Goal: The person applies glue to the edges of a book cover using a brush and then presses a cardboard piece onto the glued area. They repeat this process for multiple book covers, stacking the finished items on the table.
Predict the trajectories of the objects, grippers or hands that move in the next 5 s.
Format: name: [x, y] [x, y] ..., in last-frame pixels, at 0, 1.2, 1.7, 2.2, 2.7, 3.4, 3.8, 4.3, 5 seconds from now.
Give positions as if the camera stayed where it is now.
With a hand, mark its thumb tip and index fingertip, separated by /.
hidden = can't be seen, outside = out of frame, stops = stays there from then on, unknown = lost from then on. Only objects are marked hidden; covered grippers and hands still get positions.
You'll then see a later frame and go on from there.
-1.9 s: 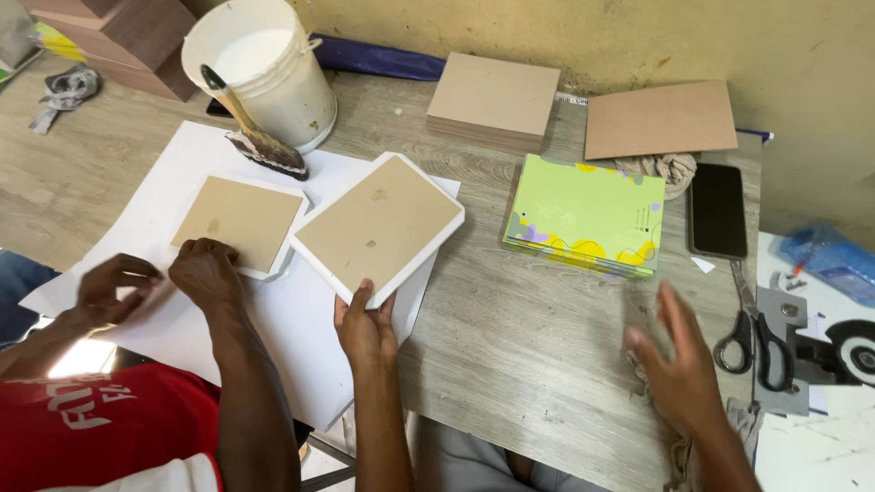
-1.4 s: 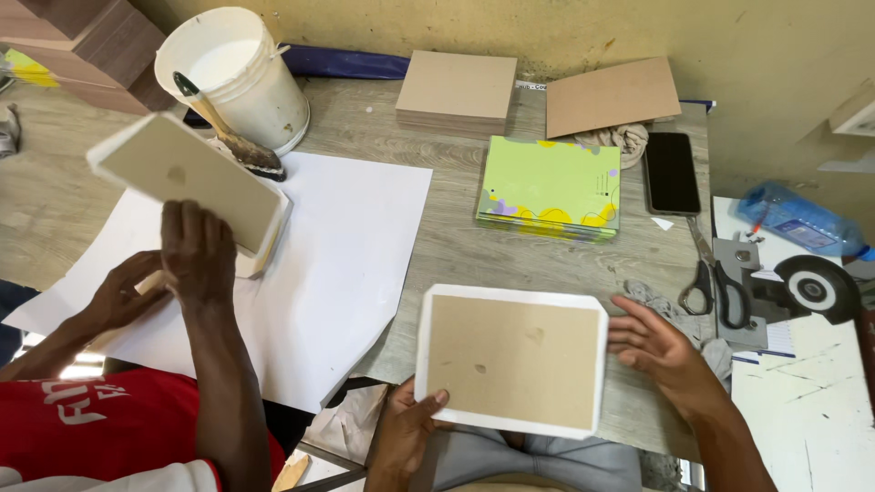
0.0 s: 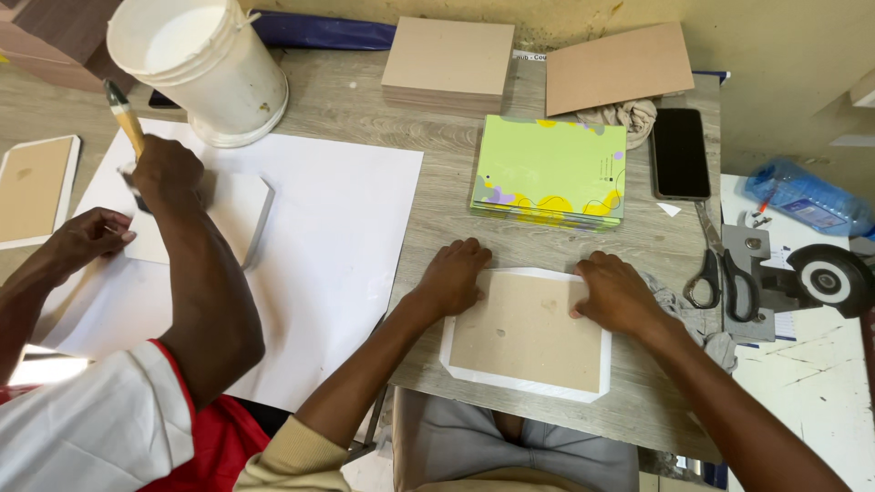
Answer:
cardboard book cover with green patterned wrap: [526, 332] [523, 344] [523, 342] [526, 344] [524, 344] [522, 348] [524, 343] [521, 349] [501, 377]
grey cloth rag: [688, 325] [631, 276] [637, 304] [621, 290] [599, 304] [568, 288] [624, 340] [687, 317] [687, 317]
left hand: [481, 295]/[487, 266] [533, 322]/[539, 297] [538, 326]/[537, 293] [530, 319]/[506, 290] [516, 316]/[502, 290] [496, 314]/[496, 304] [496, 317]/[496, 298] [480, 413]/[484, 415] [493, 419]/[484, 386]
right hand: [578, 314]/[576, 278] [550, 290]/[544, 300] [563, 296]/[557, 306] [521, 283]/[511, 287] [576, 302]/[561, 310] [509, 286]/[500, 278] [618, 320]/[595, 327] [579, 295]/[573, 281] [543, 312]/[533, 312]

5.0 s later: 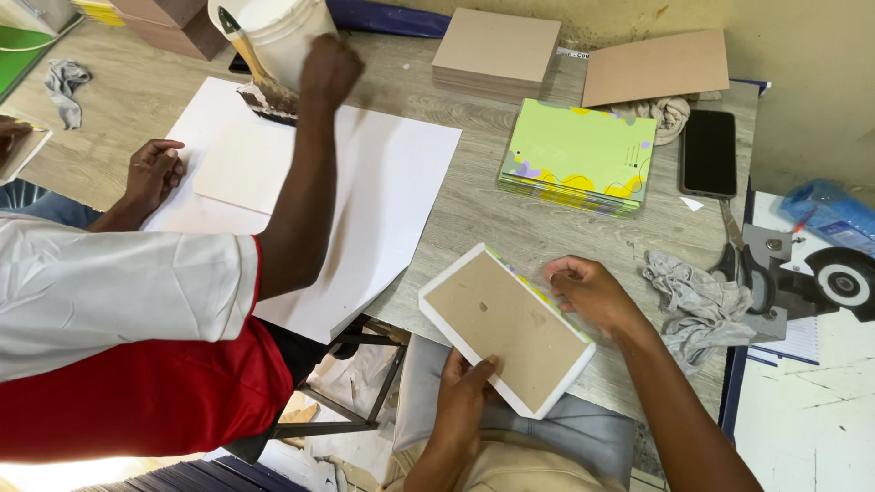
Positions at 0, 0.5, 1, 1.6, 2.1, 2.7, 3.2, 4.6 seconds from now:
cardboard book cover with green patterned wrap: [506, 329] [523, 338] [531, 282] [518, 303] [516, 303] [515, 307] [517, 311] [513, 316]
grey cloth rag: [694, 306] [694, 306] [694, 306] [694, 303] [648, 255] [619, 241] [614, 250] [613, 254]
left hand: [493, 361]/[488, 336] [490, 300]/[506, 286] [488, 237]/[494, 223] [543, 290]/[558, 265] [536, 290]/[541, 279] [542, 298]/[546, 268] [546, 297]/[537, 269] [508, 286]/[508, 275]
right hand: [553, 277]/[543, 278] [533, 312]/[529, 269] [568, 266]/[583, 245] [661, 369]/[664, 344] [609, 303]/[602, 315] [565, 278]/[567, 287] [544, 278]/[550, 291] [565, 301]/[563, 306]

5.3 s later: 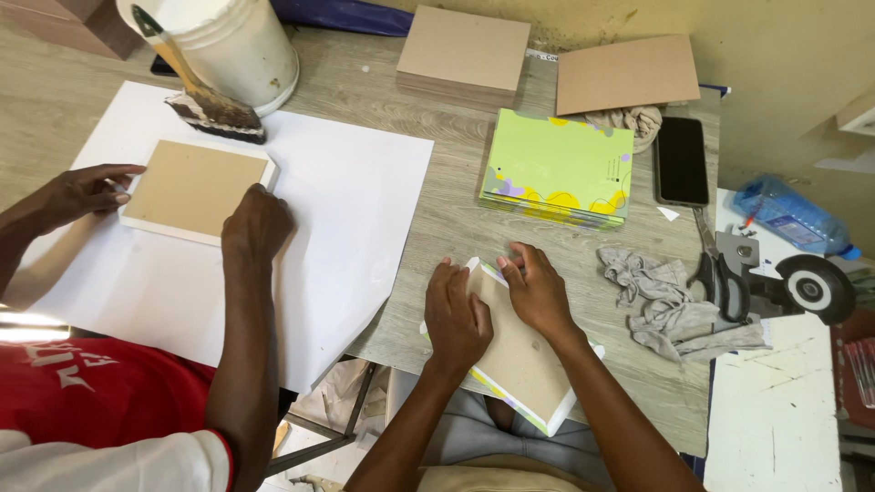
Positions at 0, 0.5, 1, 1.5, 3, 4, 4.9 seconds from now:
cardboard book cover with green patterned wrap: [513, 344] [538, 381] [582, 406] [604, 411] [518, 393] [480, 397] [525, 355]
left hand: [470, 295]/[466, 271] [489, 299]/[493, 295] [517, 330]/[521, 338] [551, 341]/[543, 346] [538, 360]/[526, 363] [513, 335]/[496, 349] [477, 272]/[496, 272]
right hand: [502, 258]/[510, 247] [505, 312]/[503, 331] [529, 339]/[566, 361] [554, 355]/[565, 372] [554, 362]/[555, 369] [534, 329]/[528, 327] [604, 295]/[587, 287]

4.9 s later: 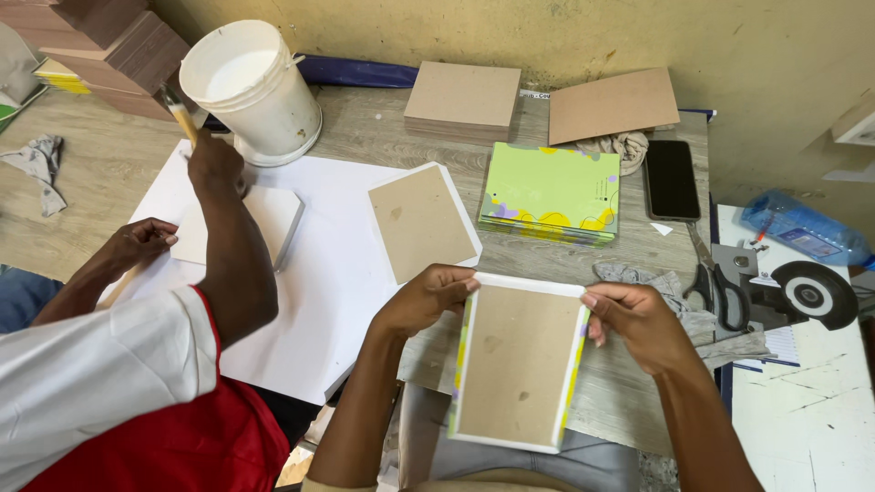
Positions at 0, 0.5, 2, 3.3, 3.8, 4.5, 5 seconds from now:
cardboard book cover with green patterned wrap: [520, 362] [530, 349] [494, 364] [500, 369] [529, 395] [556, 415] [533, 403]
grey cloth rag: [677, 312] [677, 312] [658, 352] [682, 352] stops
left hand: [472, 286]/[490, 286] [522, 301]/[510, 269] [517, 330]/[521, 327] [452, 402]/[451, 397] [449, 363]/[454, 374] [505, 359]/[504, 369] [439, 363]/[489, 367]
right hand: [589, 301]/[574, 296] [580, 286]/[576, 281] [582, 348]/[575, 349] [448, 363]/[435, 339] [457, 365]/[465, 371] [510, 370]/[505, 373] [567, 343]/[562, 354]

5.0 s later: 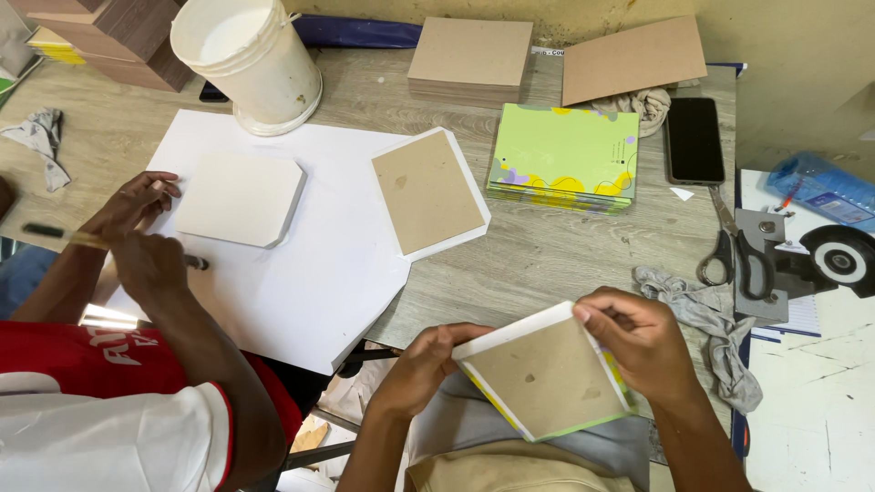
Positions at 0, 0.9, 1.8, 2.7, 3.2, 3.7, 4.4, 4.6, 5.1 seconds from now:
cardboard book cover with green patterned wrap: [543, 373] [496, 400] [505, 385] [535, 381] [532, 328] [514, 327] [489, 341] stops
grey cloth rag: [704, 325] [704, 325] [704, 325] [704, 325] [704, 325] [704, 325] [618, 271] [617, 277] [624, 292]
left hand: [445, 332]/[497, 337] [539, 360]/[524, 368] [484, 320]/[465, 328] [499, 313]/[509, 310] [548, 274]/[530, 237] [540, 285]/[557, 267] [502, 306]/[513, 299] [499, 306]/[514, 301] [494, 317]/[509, 309]
right hand: [579, 312]/[574, 323] [541, 357]/[547, 359] [583, 331]/[564, 330] [588, 320]/[577, 312] [553, 302]/[579, 259] [536, 322]/[566, 286] [571, 328]/[553, 323] [550, 307]/[534, 307] [552, 315]/[544, 323]

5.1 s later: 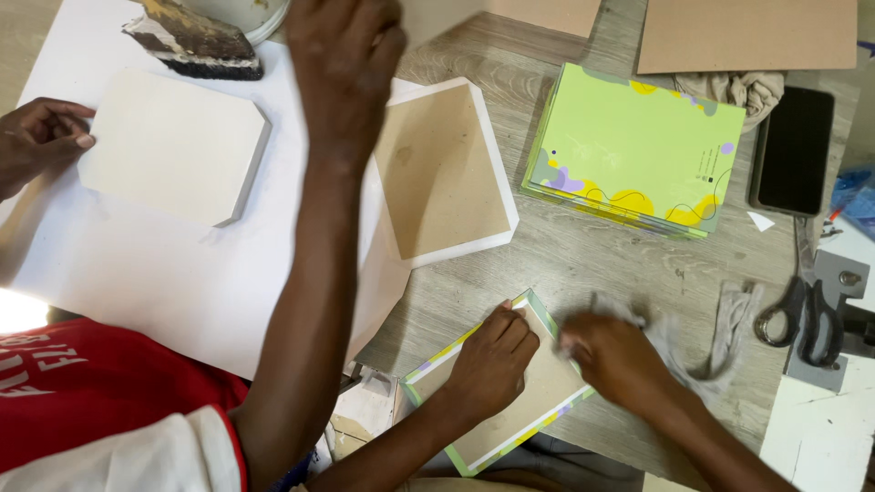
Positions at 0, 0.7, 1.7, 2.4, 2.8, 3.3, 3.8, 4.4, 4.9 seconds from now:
cardboard book cover with green patterned wrap: [498, 383] [500, 382] [537, 420] [652, 139] stops
cardboard book cover with white flaps: [440, 171] [440, 171] [440, 171] [440, 171] [441, 165] [529, 338] [543, 364] [521, 330] [529, 346]
grey cloth rag: [670, 342] [722, 362] [748, 391] [748, 391] [748, 391] [748, 391] [748, 391] [748, 391] [705, 332]
left hand: [509, 351]/[529, 346] [520, 334]/[529, 304] [570, 334]/[527, 370] [332, 254]/[345, 238] [419, 205]/[422, 189] [462, 383]/[464, 376] [513, 328]/[526, 299] [569, 332]/[591, 297] [553, 333]/[573, 312]
right hand: [575, 349]/[565, 358] [664, 372]/[651, 347] [641, 440]/[606, 408] [707, 326]/[687, 321] [681, 345]/[660, 335] [611, 383]/[588, 356] [594, 365]/[590, 335] [585, 336]/[604, 307] [616, 329]/[604, 330]

